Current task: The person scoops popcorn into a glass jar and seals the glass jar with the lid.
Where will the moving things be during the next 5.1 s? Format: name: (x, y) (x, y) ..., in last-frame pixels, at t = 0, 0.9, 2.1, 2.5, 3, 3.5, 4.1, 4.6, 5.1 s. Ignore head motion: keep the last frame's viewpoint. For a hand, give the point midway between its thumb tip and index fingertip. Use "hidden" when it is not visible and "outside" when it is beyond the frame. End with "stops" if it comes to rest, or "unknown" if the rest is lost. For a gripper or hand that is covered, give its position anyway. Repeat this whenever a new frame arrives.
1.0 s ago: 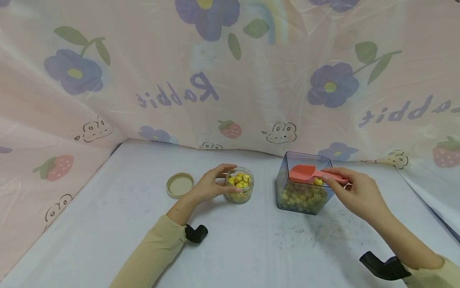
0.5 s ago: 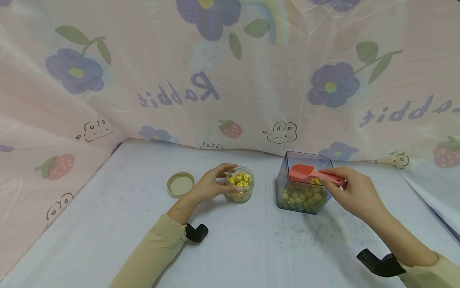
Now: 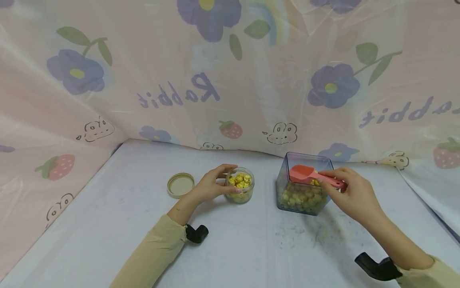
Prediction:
right hand: (325, 179) (328, 171) (277, 182) (262, 187) (256, 189) (253, 183) (249, 181) stops

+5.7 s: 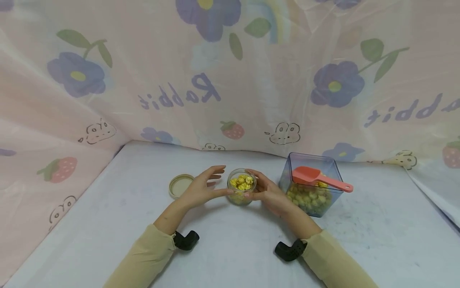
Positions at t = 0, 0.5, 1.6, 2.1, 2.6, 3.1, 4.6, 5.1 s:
beige round jar lid: (180, 186) (180, 186) (181, 186) (182, 186) (190, 185) (204, 179) (213, 174) (213, 171)
left hand: (231, 179) (212, 180) (183, 184) (182, 185) (188, 184) (204, 179) (216, 174) (217, 171)

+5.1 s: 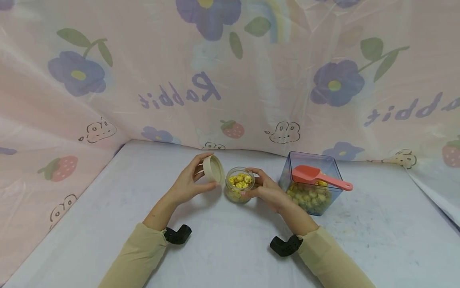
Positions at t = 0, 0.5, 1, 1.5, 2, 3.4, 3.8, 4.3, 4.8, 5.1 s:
beige round jar lid: (213, 170) (216, 168) (217, 167) (220, 166) (228, 166) (239, 174) (239, 175) stops
left hand: (217, 170) (219, 169) (221, 168) (224, 167) (230, 166) (242, 173) (241, 175) stops

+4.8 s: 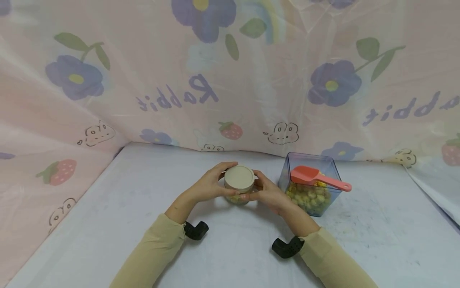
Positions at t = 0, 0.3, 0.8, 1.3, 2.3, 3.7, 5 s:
right hand: (245, 183) (244, 185) (249, 178) (247, 174) (245, 178) (248, 178) (249, 177)

